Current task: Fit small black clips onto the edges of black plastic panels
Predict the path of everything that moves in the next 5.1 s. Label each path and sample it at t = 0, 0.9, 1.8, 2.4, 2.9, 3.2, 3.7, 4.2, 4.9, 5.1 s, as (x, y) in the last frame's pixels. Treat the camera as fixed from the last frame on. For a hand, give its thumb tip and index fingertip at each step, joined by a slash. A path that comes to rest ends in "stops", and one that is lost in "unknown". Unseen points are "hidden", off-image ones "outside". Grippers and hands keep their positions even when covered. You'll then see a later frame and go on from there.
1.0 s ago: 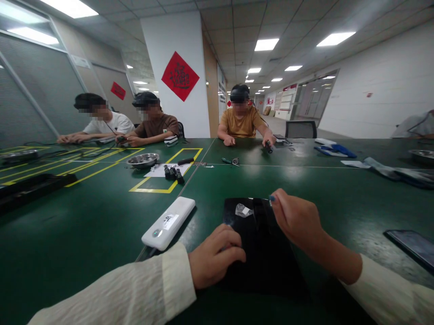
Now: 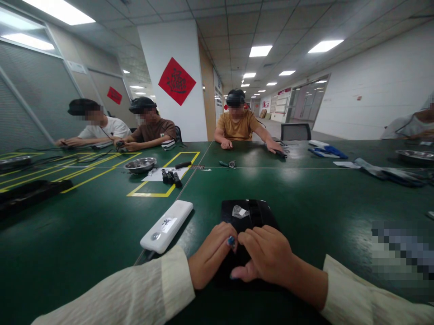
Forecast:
black plastic panel with bracket: (253, 231) (253, 242) (259, 219) (255, 221) (248, 220) stops
left hand: (232, 239)/(237, 254) (211, 211)/(217, 226) (224, 213)/(226, 226) (240, 212)/(244, 224) (238, 212)/(245, 222) (237, 212)/(242, 220) (237, 212)/(240, 221) (236, 211)/(238, 221) (239, 211)/(244, 222) (240, 213)/(246, 220)
right hand: (233, 270)/(240, 244) (252, 207)/(247, 200) (281, 205)/(268, 202) (272, 214)/(266, 212) (271, 215)/(261, 209) stops

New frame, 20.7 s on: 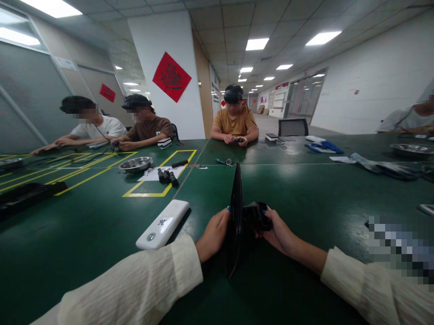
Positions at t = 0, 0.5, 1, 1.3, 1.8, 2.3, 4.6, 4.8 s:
left hand: (231, 208)/(238, 219) (233, 211)/(237, 220) (232, 209)/(238, 219) (233, 209)/(238, 220) (235, 209)/(234, 223) (235, 208)/(230, 229) (233, 213)/(235, 218) (234, 211)/(235, 220)

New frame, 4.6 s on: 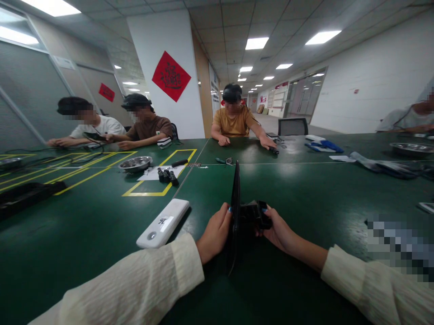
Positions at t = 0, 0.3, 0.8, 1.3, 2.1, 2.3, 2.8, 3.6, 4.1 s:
left hand: (234, 211)/(235, 216) (234, 209)/(235, 219) (234, 207)/(236, 224) (234, 209)/(231, 228) (235, 212)/(230, 228) (235, 210)/(232, 228) (235, 211)/(230, 229) (235, 211)/(236, 224) (234, 211)/(238, 222)

